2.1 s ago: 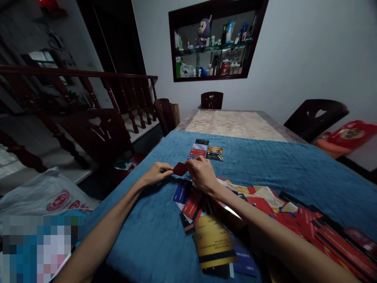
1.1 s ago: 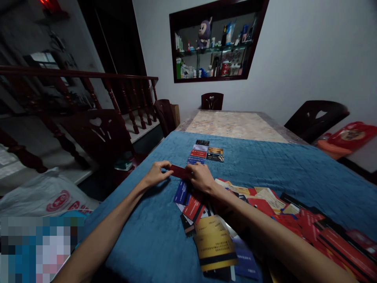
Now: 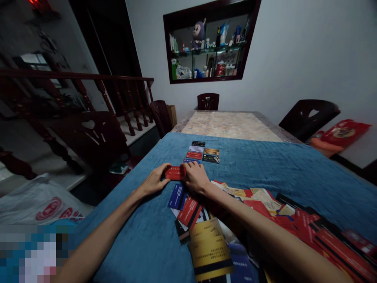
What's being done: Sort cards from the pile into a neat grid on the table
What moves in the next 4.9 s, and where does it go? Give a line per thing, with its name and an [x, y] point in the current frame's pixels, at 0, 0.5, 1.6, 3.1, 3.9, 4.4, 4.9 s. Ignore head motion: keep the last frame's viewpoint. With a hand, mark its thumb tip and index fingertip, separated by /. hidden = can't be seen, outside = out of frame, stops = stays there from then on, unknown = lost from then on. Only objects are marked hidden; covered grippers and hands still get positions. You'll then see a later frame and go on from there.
red card with pale lettering: [174, 173] [176, 168] [210, 142] [213, 145] stops
left hand: [170, 179]/[173, 167] [172, 175]/[174, 162] [204, 146]/[207, 141] [207, 147]/[208, 146] [207, 145]/[208, 145] [204, 154]/[208, 151] [203, 179]/[209, 172]
right hand: [184, 176]/[181, 168] [187, 174]/[184, 163] [216, 147]/[214, 143] [217, 147]/[215, 146] [218, 146]/[216, 143] [220, 151]/[217, 148] [220, 175]/[213, 170]

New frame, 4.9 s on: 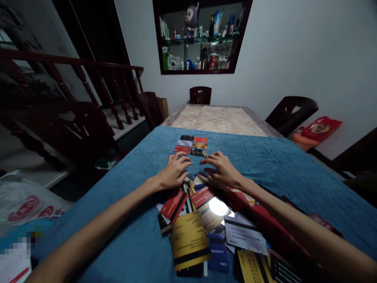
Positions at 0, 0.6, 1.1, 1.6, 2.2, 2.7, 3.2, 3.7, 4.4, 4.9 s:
gold card with black stripe: [190, 240] [189, 237] [194, 222] [200, 207] [201, 205] [202, 205] [201, 194] [200, 192] [200, 189] [201, 185]
left hand: [188, 173]/[195, 167] [190, 193]/[198, 187] [188, 194]/[195, 192] [195, 230]/[196, 211] [195, 230]/[197, 215] [192, 209]/[197, 212] [190, 194]/[198, 194] [189, 194]/[199, 190] [186, 189]/[196, 185] [188, 187]/[196, 178]
right hand: [205, 169]/[198, 165] [192, 244]/[188, 224] [197, 237]/[192, 218] [204, 217]/[202, 206] [208, 226]/[205, 208] [216, 208]/[208, 208] [217, 199]/[207, 193] [215, 197]/[205, 187] [213, 196]/[207, 185] [216, 192]/[208, 179]

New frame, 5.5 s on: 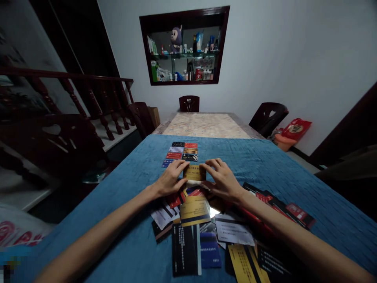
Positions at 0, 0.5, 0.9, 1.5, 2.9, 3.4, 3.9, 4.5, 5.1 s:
gold card with black stripe: [194, 173] [194, 159] [192, 151] stops
red card with black stripe: [174, 200] [174, 200] [174, 200] [174, 200] [174, 200] [174, 200] [174, 200] [174, 197] [177, 191]
left hand: [186, 179]/[192, 164] [187, 164]/[192, 154] [185, 156]/[189, 150] [186, 153]/[188, 149] [186, 150]/[188, 150] [180, 160]/[183, 158] [172, 179]/[175, 176] [177, 208]/[177, 192] [176, 198]/[182, 194]
right hand: [202, 180]/[199, 167] [201, 166]/[198, 155] [198, 156]/[197, 151] [196, 153]/[196, 150] [197, 154]/[196, 152] [197, 155]/[194, 152] [193, 169]/[188, 167] [182, 189]/[176, 186] [188, 188]/[178, 185]

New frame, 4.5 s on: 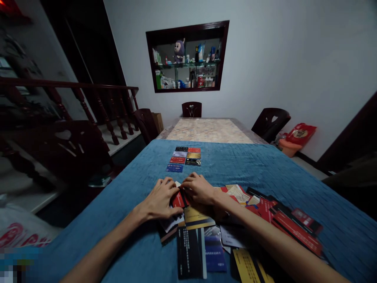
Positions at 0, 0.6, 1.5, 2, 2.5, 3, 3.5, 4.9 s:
red card with black stripe: [178, 200] [182, 195] [181, 185] [181, 184] [180, 181] [179, 180] [179, 175] [177, 158]
left hand: [181, 211]/[181, 195] [181, 201]/[186, 197] [170, 186]/[177, 184] [169, 184]/[174, 182] [168, 182]/[173, 180] [168, 181]/[172, 178] [169, 177]/[172, 167] [172, 161]/[175, 156]
right hand: [186, 192]/[180, 190] [192, 191]/[182, 189] [194, 181]/[189, 182] [193, 183]/[186, 175] [189, 185]/[184, 176] [188, 184]/[184, 174] [188, 177]/[185, 170] [183, 162]/[184, 158]

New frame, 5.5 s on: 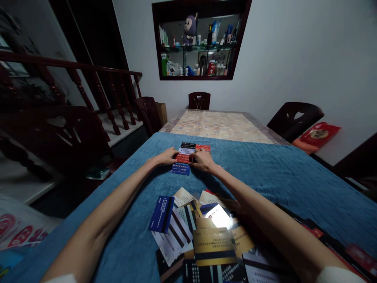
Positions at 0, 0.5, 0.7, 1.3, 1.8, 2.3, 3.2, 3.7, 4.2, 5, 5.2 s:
gold card with black stripe: [214, 246] [214, 246] [214, 246] [214, 246] [214, 246] [214, 246] [214, 246] [213, 242] [213, 243] [214, 238] [215, 237]
left hand: [176, 161]/[179, 159] [175, 162]/[179, 161] [176, 162]/[179, 161] [176, 161]/[179, 160] [177, 160]/[178, 157] [172, 168]/[179, 162] [202, 230]/[206, 221] [209, 268]/[206, 244] [209, 263]/[209, 242] [207, 253]/[211, 247] [206, 238]/[208, 243]
right hand: [190, 163]/[190, 160] [190, 163]/[190, 161] [190, 163]/[190, 161] [191, 161]/[191, 159] [205, 162]/[201, 159] [217, 177]/[213, 176] [227, 240]/[221, 228] [227, 268]/[224, 242] [229, 265]/[222, 241] [228, 251]/[226, 246] [227, 237]/[223, 238]

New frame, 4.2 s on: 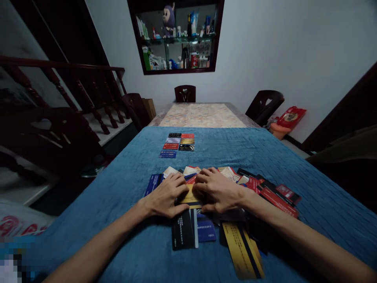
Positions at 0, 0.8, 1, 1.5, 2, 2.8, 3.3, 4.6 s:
gold card with black stripe: [191, 197] [191, 192] [191, 191] [190, 183] [189, 182] [190, 179] [189, 174] [185, 142]
left hand: [188, 207]/[188, 196] [185, 199]/[188, 196] [184, 190]/[186, 195] [180, 183]/[187, 180] [179, 182]/[187, 177] [178, 179]/[186, 173] [182, 183]/[186, 167] [178, 147]/[182, 139]
right hand: [201, 206]/[197, 194] [199, 196]/[199, 196] [197, 188]/[197, 192] [202, 181]/[192, 179] [200, 179]/[190, 173] [197, 182]/[190, 172] [199, 178]/[194, 167] [193, 146]/[192, 143]

